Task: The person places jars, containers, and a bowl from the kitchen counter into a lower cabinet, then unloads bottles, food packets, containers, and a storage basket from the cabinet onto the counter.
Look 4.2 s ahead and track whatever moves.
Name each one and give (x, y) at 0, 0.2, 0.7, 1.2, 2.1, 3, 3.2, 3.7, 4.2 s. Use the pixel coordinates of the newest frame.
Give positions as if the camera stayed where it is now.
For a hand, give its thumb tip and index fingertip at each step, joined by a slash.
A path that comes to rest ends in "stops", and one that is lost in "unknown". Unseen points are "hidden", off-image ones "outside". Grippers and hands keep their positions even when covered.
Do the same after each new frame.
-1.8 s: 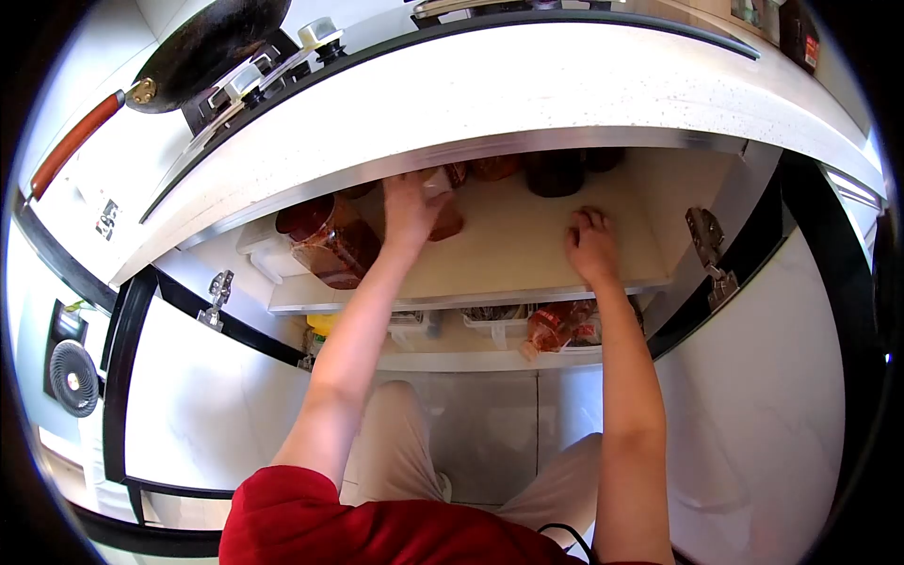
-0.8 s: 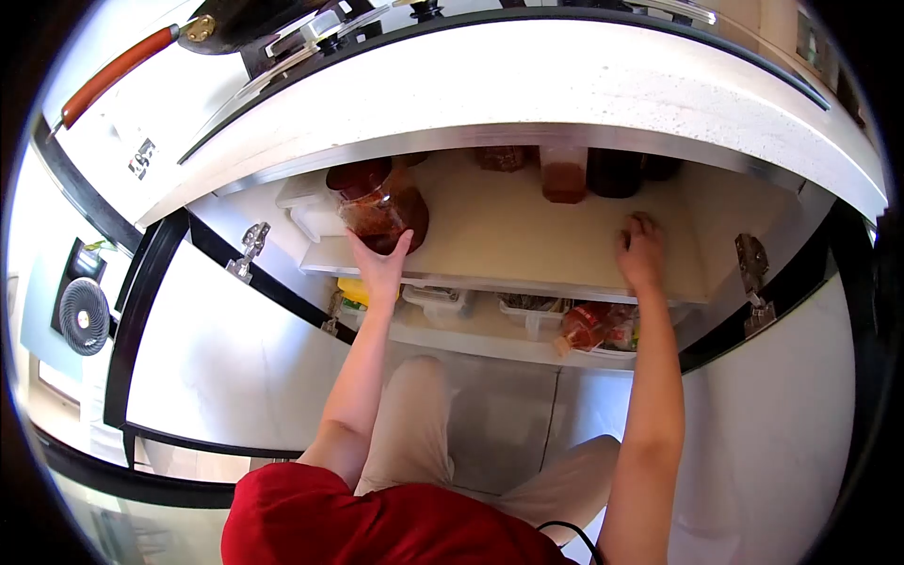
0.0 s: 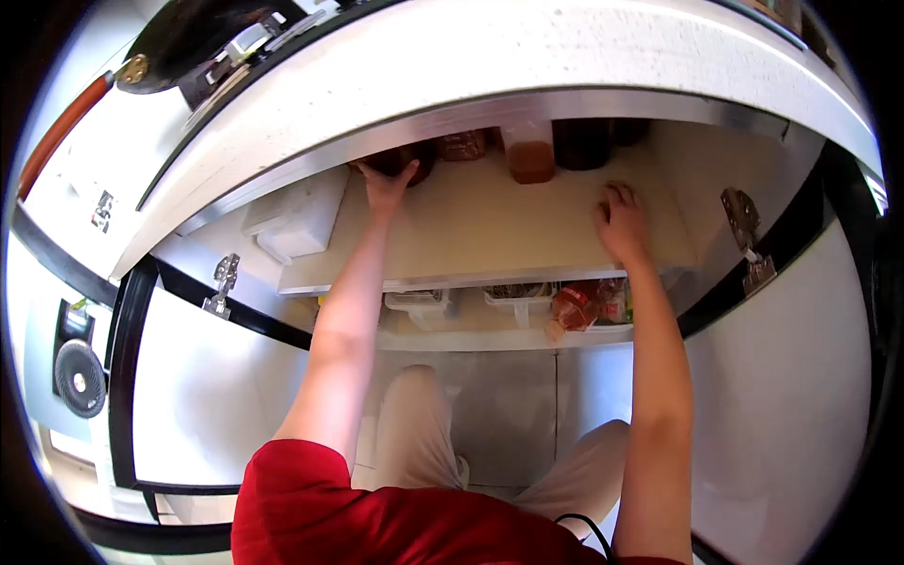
left hand: (417, 165)/(356, 157) (418, 159)/(361, 154) (536, 160)/(502, 140) (540, 149)/(505, 132) (491, 116)/(553, 109) unknown
right hand: (603, 207)/(609, 190) (601, 204)/(608, 189) (598, 200)/(605, 187) (594, 203)/(602, 186) (844, 240)/(792, 181) unknown

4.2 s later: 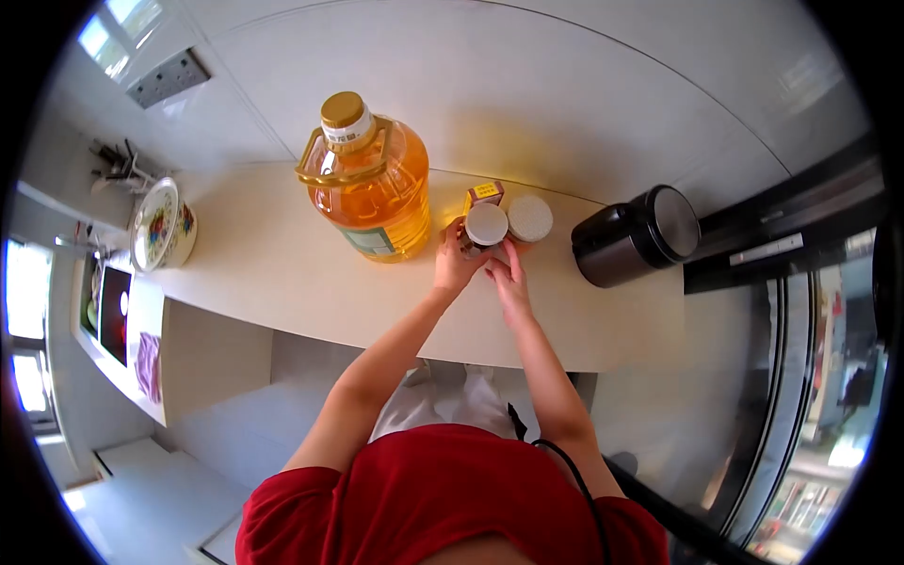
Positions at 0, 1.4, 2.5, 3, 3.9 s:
white-lidded jar of dark spice: (483, 230) outside outside hidden hidden
small box with yellow top: (484, 195) outside outside hidden hidden
left hand: (489, 256)/(460, 220) outside outside outside outside
right hand: (495, 264)/(503, 241) outside outside outside outside

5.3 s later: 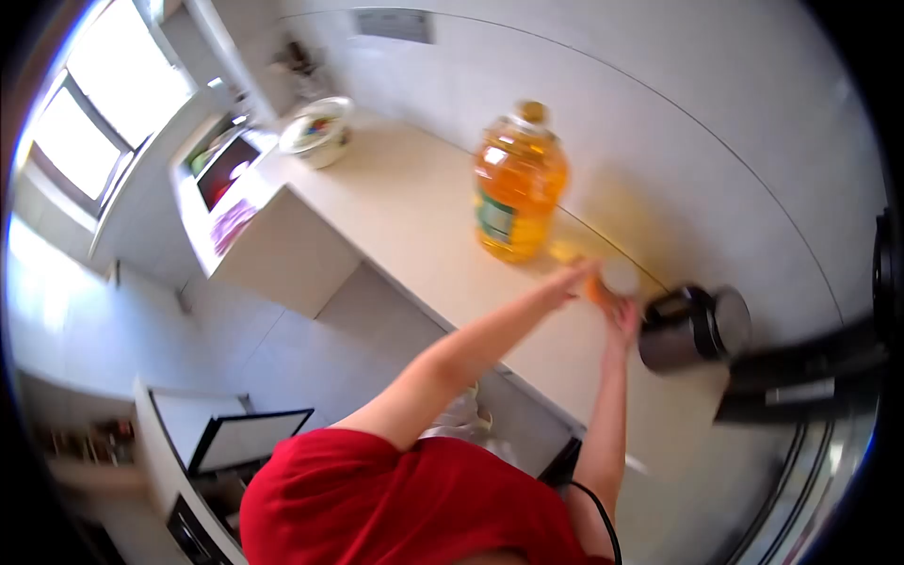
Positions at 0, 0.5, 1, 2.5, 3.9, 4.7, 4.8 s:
white-lidded jar of orange powder: (612, 284) (609, 271) (548, 345) (243, 507) hidden hidden hidden
left hand: (593, 262)/(583, 258) (600, 252)/(596, 253) (519, 333)/(520, 316) (242, 518)/(246, 511) (234, 516)/(231, 507) (160, 424)/(158, 409) (159, 391)/(158, 375)
right hand: (608, 306)/(627, 293) (599, 284)/(621, 267) (543, 356)/(559, 316) (239, 506)/(234, 496) (225, 493)/(227, 495) (172, 383)/(165, 381) (176, 352)/(169, 349)

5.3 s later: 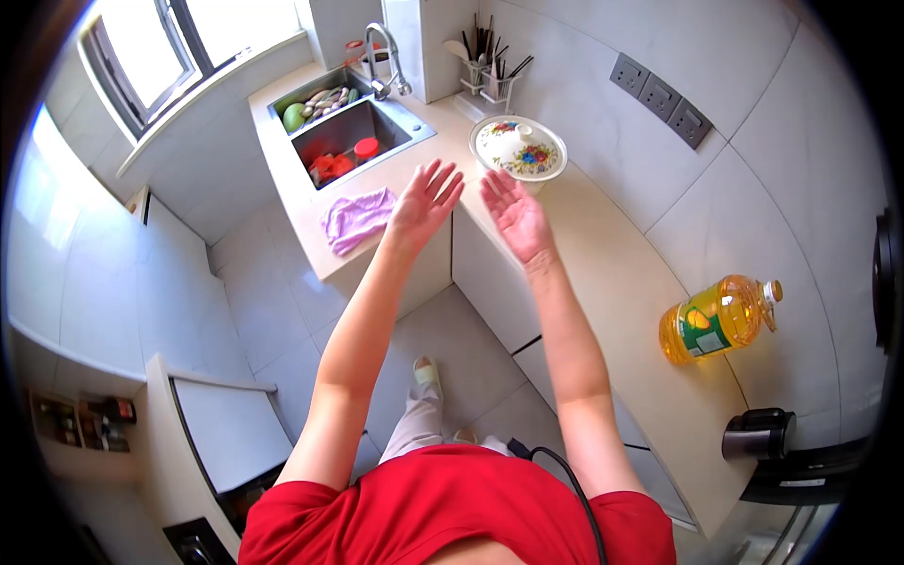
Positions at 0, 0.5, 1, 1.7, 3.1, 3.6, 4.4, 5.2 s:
floral enamel lid: (518, 147) (518, 147) (518, 141) (377, 149) (378, 192) stops
white enamel bowl: (518, 175) (518, 175) (518, 175) (518, 175) (516, 151) (516, 154) (474, 285) outside
left hand: (422, 170)/(441, 163) (507, 114)/(508, 116) (521, 122)/(522, 121) (373, 133)/(373, 131) (476, 129)/(474, 136) (473, 139)/(470, 138) (410, 335)/(399, 329) outside
right hand: (519, 182)/(500, 172) (534, 124)/(534, 126) (531, 123)/(528, 125) (382, 133)/(377, 131) (561, 145)/(562, 150) (563, 144)/(561, 147) (514, 222)/(502, 221) (357, 550)/(352, 545)

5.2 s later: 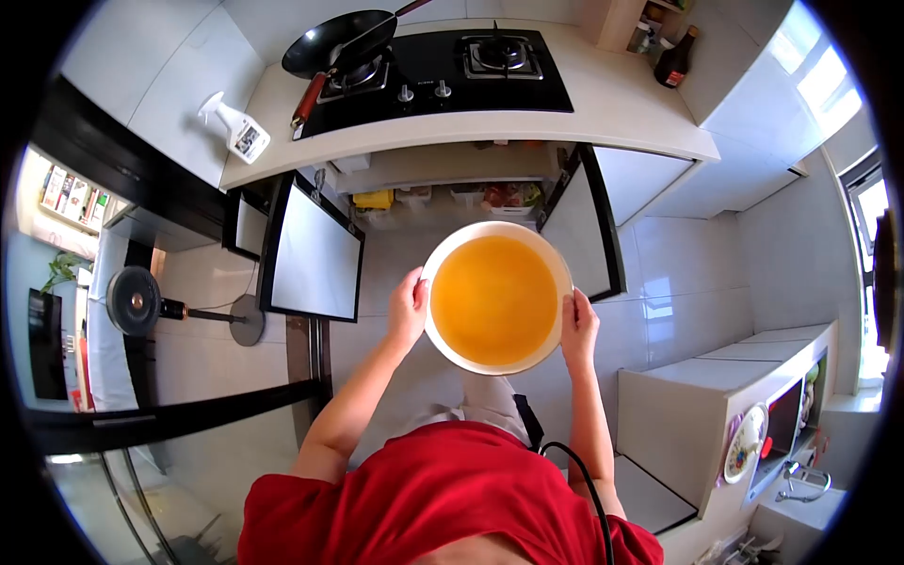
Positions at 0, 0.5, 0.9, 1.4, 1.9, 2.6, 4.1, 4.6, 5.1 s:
white enamel bowl: (496, 298) (440, 186) (419, 171) (409, 158) (405, 149) stops
left hand: (426, 281)/(422, 269) (390, 197)/(388, 193) (380, 169)/(380, 167) (375, 155)/(377, 155) (370, 145)/(373, 147) (371, 143)/(373, 146) (375, 143)/(377, 147) (381, 157)/(380, 156) (375, 152)/(373, 150)
right hand: (570, 298)/(570, 289) (484, 182)/(486, 179) (455, 157)/(455, 156) (440, 144)/(442, 145) (433, 130)/(432, 132) (433, 113)/(433, 112) (419, 102)/(418, 96) (431, 135)/(437, 125) (426, 134)/(430, 128)

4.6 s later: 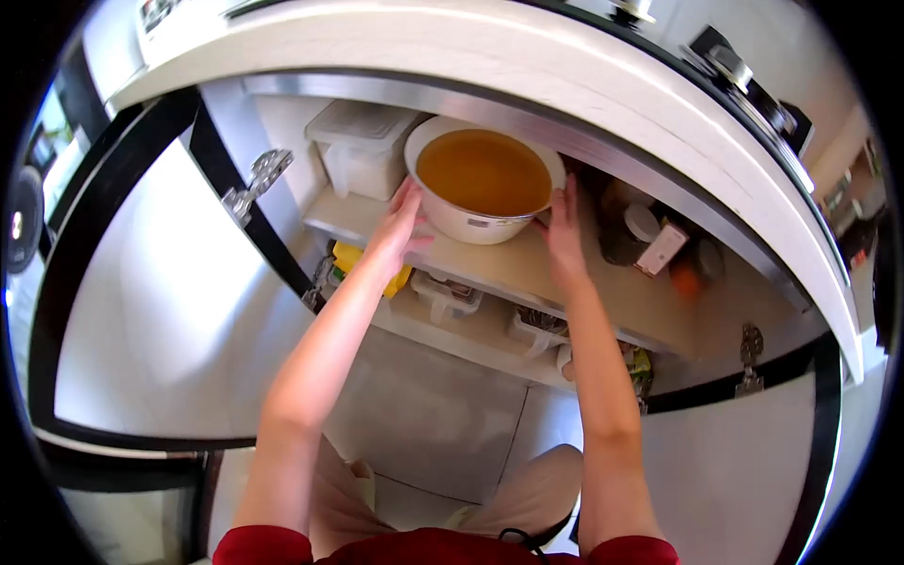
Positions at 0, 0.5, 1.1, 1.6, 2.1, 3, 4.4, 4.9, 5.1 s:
white enamel bowl: (483, 181) (475, 183) hidden hidden (537, 170) stops
left hand: (418, 185)/(414, 184) (409, 169)/(407, 166) (430, 154)/(448, 161) (631, 178)/(643, 175) (858, 232)/(860, 255) unknown
right hand: (560, 189)/(569, 176) (550, 180)/(550, 176) (648, 220)/(621, 201) (750, 308)/(740, 273) unknown

